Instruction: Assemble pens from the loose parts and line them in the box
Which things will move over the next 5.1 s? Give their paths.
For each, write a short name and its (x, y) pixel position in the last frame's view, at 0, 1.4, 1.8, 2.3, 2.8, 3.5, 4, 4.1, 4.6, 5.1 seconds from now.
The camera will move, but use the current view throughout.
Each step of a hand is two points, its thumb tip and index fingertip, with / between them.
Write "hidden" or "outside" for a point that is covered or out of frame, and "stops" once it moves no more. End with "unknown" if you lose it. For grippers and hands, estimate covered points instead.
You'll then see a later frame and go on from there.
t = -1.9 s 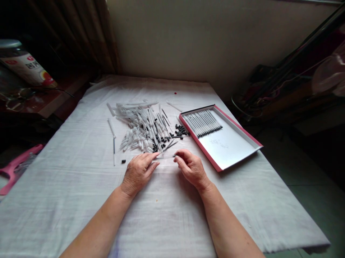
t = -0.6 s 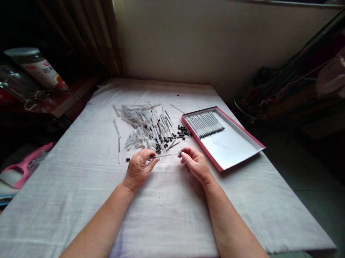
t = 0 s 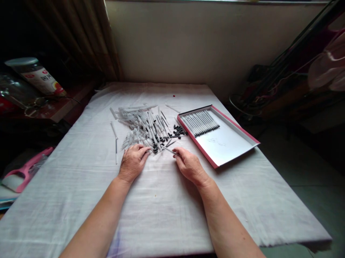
translucent pen barrel: (171, 151) (165, 158) (164, 158) (162, 159) (162, 159) (218, 118) (216, 114) stops
left hand: (148, 153)/(150, 150) (151, 150)/(150, 149) (156, 155)/(154, 153) (157, 157)/(155, 157) (158, 157)/(156, 156) (135, 148)/(134, 143) (142, 150)/(139, 142) (144, 151)/(141, 141) (143, 151)/(143, 143) (150, 152)/(148, 142)
right hand: (176, 157)/(172, 153) (168, 160)/(165, 159) (169, 160)/(164, 160) (167, 161)/(163, 161) (167, 161)/(162, 161) (222, 125)/(219, 119) (218, 121)/(216, 117) (217, 120)/(214, 117) (216, 119)/(213, 116) (199, 116)/(196, 112)

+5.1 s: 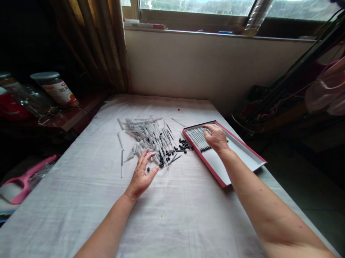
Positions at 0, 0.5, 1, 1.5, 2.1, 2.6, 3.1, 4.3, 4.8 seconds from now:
translucent pen barrel: hidden hidden (173, 161) (161, 164) (162, 163) (163, 168) (156, 165) (164, 169) (166, 169)
thin black ink refill: hidden hidden hidden hidden (183, 155) (177, 161) hidden hidden hidden
left hand: (156, 166)/(155, 155) (150, 163)/(150, 155) (158, 169)/(157, 156) (154, 168)/(155, 164) (155, 167)/(156, 163) (158, 170)/(160, 166) (151, 166)/(152, 161) (161, 174)/(164, 169) (162, 174)/(164, 170)
right hand: (204, 131)/(201, 127) (162, 155)/(165, 156) (181, 160)/(178, 161) (174, 166)/(169, 162) (196, 154)/(196, 153) (186, 159)/(186, 159) (166, 169)/(163, 167) (179, 165)/(176, 166) (177, 168)/(174, 167)

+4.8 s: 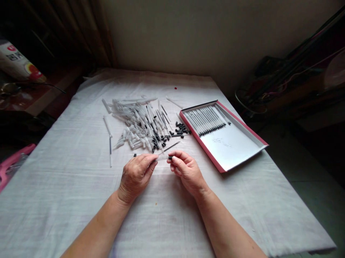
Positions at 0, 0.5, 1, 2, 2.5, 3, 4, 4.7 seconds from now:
black pen end plug: (170, 158) (170, 159) (169, 158) (169, 159) (173, 156) (177, 154) (179, 151) hidden
left hand: (155, 163)/(158, 158) (156, 164)/(158, 159) (156, 163)/(158, 159) (156, 164)/(158, 159) (152, 162)/(149, 163) (152, 162)/(149, 164) (147, 158)/(147, 164) (152, 163)/(152, 160)
right hand: (172, 157)/(169, 155) (171, 159)/(167, 159) (171, 160)/(167, 156) (170, 161)/(168, 160) (175, 157)/(173, 157) (177, 154)/(176, 153) (181, 151)/(179, 151) (168, 164)/(166, 163)

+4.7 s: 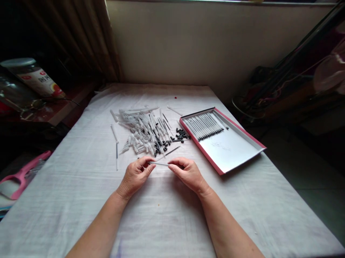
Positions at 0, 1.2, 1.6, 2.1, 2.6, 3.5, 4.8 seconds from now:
translucent pen barrel: (161, 164) (171, 153) (165, 160) (162, 162) (161, 165) (166, 158) (216, 117)
translucent pen cap: hidden (148, 148) (148, 154) (149, 157) (152, 162) (155, 153) hidden
left hand: (155, 166)/(154, 163) (150, 155)/(149, 147) (147, 154)/(144, 154) (150, 156)/(148, 155) (157, 161)/(152, 162) (151, 155)/(150, 154) (151, 156)/(152, 157)
right hand: (169, 166)/(167, 166) (176, 158)/(172, 158) (171, 164)/(167, 166) (169, 166)/(166, 169) (168, 169)/(164, 169) (172, 162)/(168, 163) (218, 121)/(217, 120)

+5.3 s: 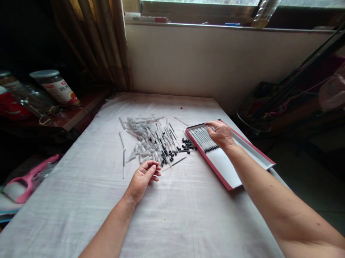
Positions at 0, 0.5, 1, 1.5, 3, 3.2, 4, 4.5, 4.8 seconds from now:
translucent pen barrel: hidden hidden (176, 144) (163, 160) (168, 164) (167, 164) (157, 162) (164, 165) (167, 168)
thin black ink refill: (178, 161) (178, 161) (178, 161) (178, 161) (189, 152) (187, 151) hidden hidden hidden
black pen end plug: hidden hidden hidden hidden hidden hidden hidden (177, 158) (183, 167)
left hand: (158, 166)/(157, 165) (159, 166)/(158, 165) (159, 170)/(157, 162) (156, 169)/(158, 164) (160, 172)/(161, 166) (159, 172)/(161, 167) (154, 167)/(154, 162) (157, 170)/(160, 165) (161, 173)/(164, 168)
right hand: (207, 127)/(204, 125) (168, 140)/(170, 141) (188, 147)/(187, 148) (180, 161)/(177, 159) (188, 154)/(189, 151) (185, 154)/(184, 152) (179, 159)/(175, 156) (178, 161)/(175, 159) (183, 169)/(182, 165)

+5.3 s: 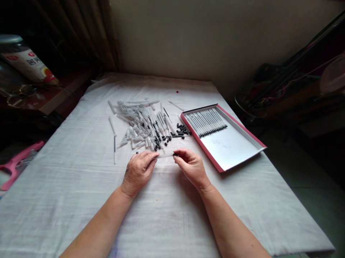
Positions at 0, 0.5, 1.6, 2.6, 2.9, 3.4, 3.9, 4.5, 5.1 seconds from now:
translucent pen barrel: (163, 156) (164, 157) (165, 159) (165, 154) (165, 155) (165, 154) (176, 151) (176, 152) (173, 155)
left hand: (155, 160)/(159, 155) (156, 161)/(160, 156) (158, 162)/(161, 157) (150, 155)/(150, 159) (150, 155)/(150, 159) (151, 157)/(151, 155) (148, 149)/(150, 147) (152, 147)/(153, 145) (153, 154)/(154, 151)
right hand: (174, 157)/(173, 154) (175, 158)/(172, 155) (175, 160)/(173, 157) (184, 153)/(183, 151) (183, 153)/(183, 152) (183, 151)/(182, 154) (181, 154)/(178, 153) (182, 154)/(178, 154) (180, 157)/(176, 158)

